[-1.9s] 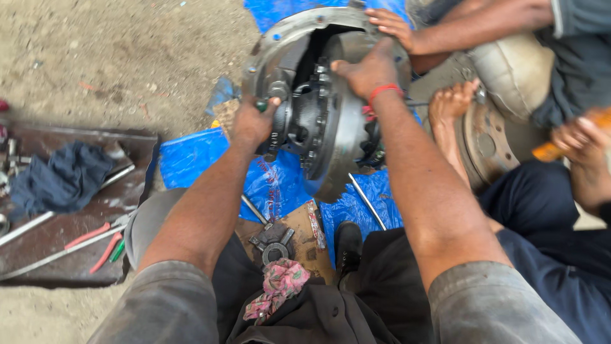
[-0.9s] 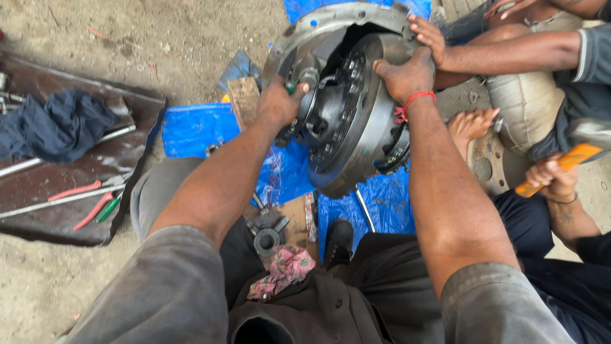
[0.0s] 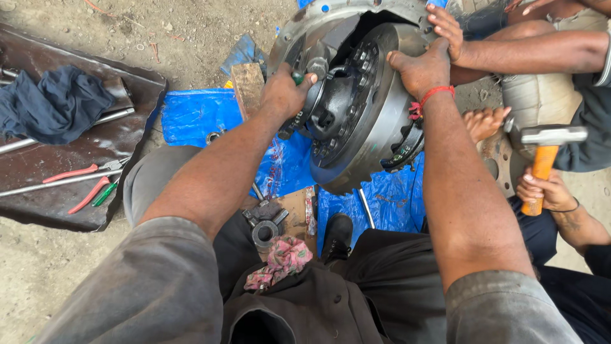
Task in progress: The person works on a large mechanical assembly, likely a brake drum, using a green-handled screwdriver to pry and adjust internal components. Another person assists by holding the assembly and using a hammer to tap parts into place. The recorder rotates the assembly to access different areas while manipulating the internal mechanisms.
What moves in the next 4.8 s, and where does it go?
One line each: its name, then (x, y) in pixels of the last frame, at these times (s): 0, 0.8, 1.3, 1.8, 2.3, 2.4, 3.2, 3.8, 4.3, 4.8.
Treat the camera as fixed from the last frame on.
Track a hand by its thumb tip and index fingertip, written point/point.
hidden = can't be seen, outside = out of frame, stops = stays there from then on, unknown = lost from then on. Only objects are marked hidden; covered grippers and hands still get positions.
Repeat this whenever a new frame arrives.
metal differential gear assembly: (351, 91) (346, 90) (345, 88) (356, 85) (364, 82) (365, 82) (371, 83) (371, 84) (370, 81) (374, 78)
green-handled screwdriver: (297, 78) (293, 78) (292, 77) (283, 77) (278, 78) (279, 76) (284, 71) (284, 72) (283, 70) (281, 67)
left hand: (315, 76)/(292, 75) (311, 76)/(287, 75) (309, 76)/(286, 75) (307, 76)/(280, 65) (303, 77)/(282, 75) (304, 76)/(283, 74) (310, 71)/(285, 67) stops
right hand: (391, 56)/(428, 47) (386, 56)/(424, 51) (385, 55)/(421, 48) (386, 51)/(435, 35) (387, 51)/(428, 37) (388, 52)/(430, 37) (392, 50)/(434, 38) (392, 51)/(433, 40) (393, 46)/(437, 34) (397, 45)/(440, 32)

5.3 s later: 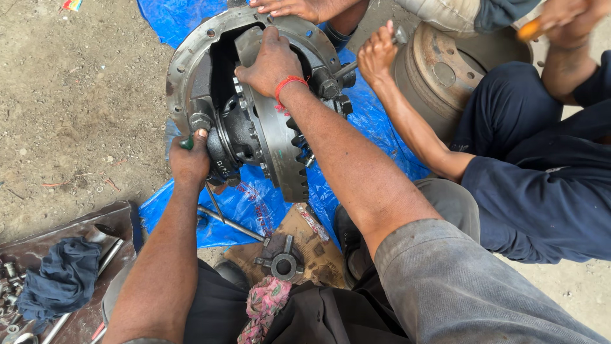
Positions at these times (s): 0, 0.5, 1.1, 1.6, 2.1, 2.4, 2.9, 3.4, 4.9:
metal differential gear assembly: (255, 103) (256, 102) (263, 103) (259, 88) stops
green-handled screwdriver: (186, 144) (183, 143) (177, 145) (161, 142) stops
left hand: (204, 131)/(193, 140) (201, 131)/(191, 139) (194, 131)/(184, 137) (180, 127)/(172, 133) stops
right hand: (240, 74)/(269, 38) (239, 73)/(268, 34) (228, 78)/(265, 32) (231, 100)/(261, 52) (230, 98)/(261, 55) (226, 97)/(258, 53) stops

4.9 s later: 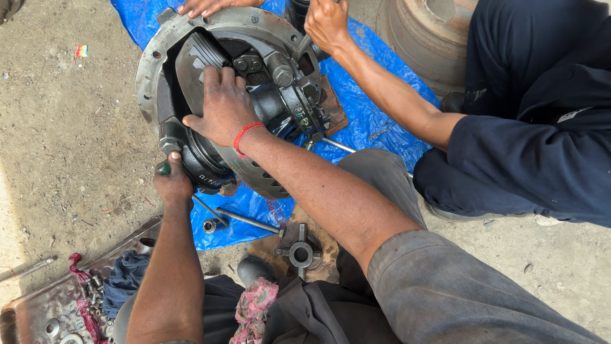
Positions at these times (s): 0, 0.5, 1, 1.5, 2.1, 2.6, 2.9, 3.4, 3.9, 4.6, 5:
metal differential gear assembly: (231, 99) (230, 99) (232, 101) (230, 98) (240, 131) (231, 138) (229, 139) (228, 129) (238, 92) (245, 76) (243, 78)
green-handled screwdriver: (164, 169) (165, 168) (170, 168) (168, 164) (205, 192) (195, 165) (195, 163) (186, 174) (188, 170) (185, 166) (185, 171)
left hand: (176, 152)/(175, 160) (177, 151)/(174, 160) (181, 152)/(180, 159) (183, 146)/(182, 152) (190, 167)/(208, 167) (195, 157)/(214, 166) (198, 156)/(216, 166) (192, 160)/(206, 168) (195, 154)/(204, 161) (190, 148)/(201, 153) (190, 151)/(201, 157)
right hand: (188, 123)/(208, 73) (187, 122)/(207, 71) (193, 121)/(211, 72) (193, 116)/(214, 63) (239, 114)/(251, 75) (243, 113)/(260, 78) (239, 119)/(255, 84) (227, 113)/(245, 66) (209, 98)/(227, 49) (207, 91)/(225, 45) (210, 96)/(227, 45)

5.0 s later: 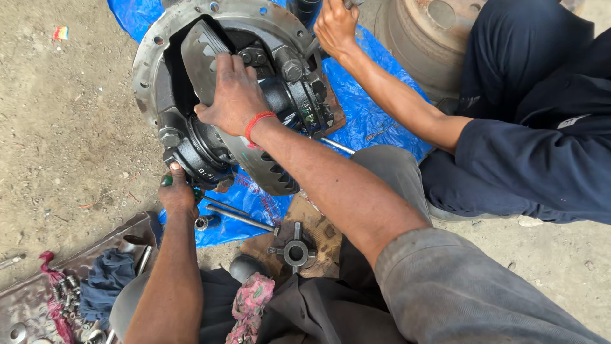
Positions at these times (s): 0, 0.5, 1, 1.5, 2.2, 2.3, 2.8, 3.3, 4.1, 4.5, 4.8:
metal differential gear assembly: (232, 94) (229, 103) (230, 104) (231, 106) (262, 110) (259, 110) (255, 109) (251, 122) (224, 156) (195, 159) (208, 145)
green-handled screwdriver: (167, 182) (171, 182) (171, 184) (173, 184) (204, 178) (206, 176) (205, 175) (205, 178) (276, 149) (313, 169) (333, 179)
left hand: (174, 162)/(185, 168) (178, 166)/(186, 171) (179, 166)/(187, 171) (181, 166)/(190, 173) (214, 165)/(217, 169) (214, 163)/(220, 168) (215, 161)/(219, 166) (215, 164)/(216, 167) (180, 163)/(204, 153) (158, 191)/(187, 192) (165, 213)/(194, 205)
right hand: (199, 110)/(219, 63) (202, 112)/(218, 67) (204, 112)/(220, 65) (205, 114)/(222, 68) (237, 111)/(258, 73) (236, 110)/(256, 73) (237, 106)/(258, 70) (243, 102)/(260, 64) (276, 167)/(276, 165) (323, 181)/(324, 179) (337, 182)/(333, 174)

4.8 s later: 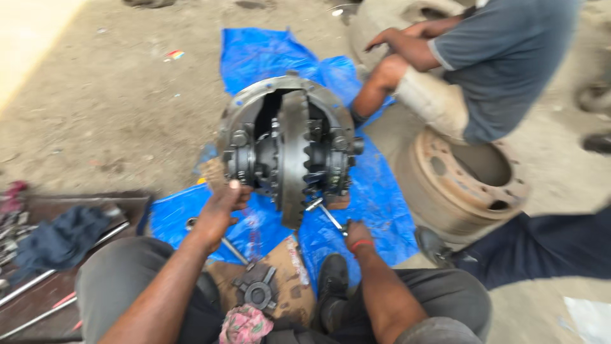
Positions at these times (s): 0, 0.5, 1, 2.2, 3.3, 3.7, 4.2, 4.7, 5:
metal differential gear assembly: (288, 145) (288, 145) (288, 145) (313, 140) (302, 143) (311, 142) (297, 134) (289, 128) (297, 131)
green-handled screwdriver: (345, 230) (336, 220) (348, 212) (364, 215) stops
left hand: (232, 185)/(247, 192) (259, 204)/(260, 201) outside (338, 148)/(337, 121) (344, 147)/(341, 123) (347, 143)/(342, 122) (317, 116)/(307, 105) (284, 124)/(280, 110) (296, 123)/(293, 107)
right hand: (348, 234)/(346, 226) (346, 210)/(347, 211) (357, 218)/(358, 219) (321, 90)/(335, 79) (324, 89)/(331, 72) (331, 96)/(340, 83) (347, 109)/(353, 107) (357, 174)/(362, 173) (371, 124)/(374, 131)

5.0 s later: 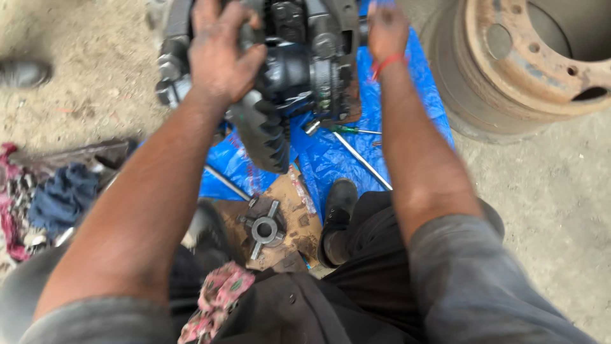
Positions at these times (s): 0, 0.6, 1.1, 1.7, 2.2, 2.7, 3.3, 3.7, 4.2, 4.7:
metal differential gear assembly: (263, 65) (231, 90) (265, 125) (224, 80) (184, 57) (194, 83) (200, 74) (193, 73) (227, 86) (237, 67)
left hand: (260, 50)/(252, 23) (313, 29)/outside (311, 2)/outside (310, 9)/outside (310, 13)/outside (306, 5)/outside outside outside (322, 8)/outside outside
right hand: (374, 28)/(379, 38) outside outside outside outside outside outside outside outside outside

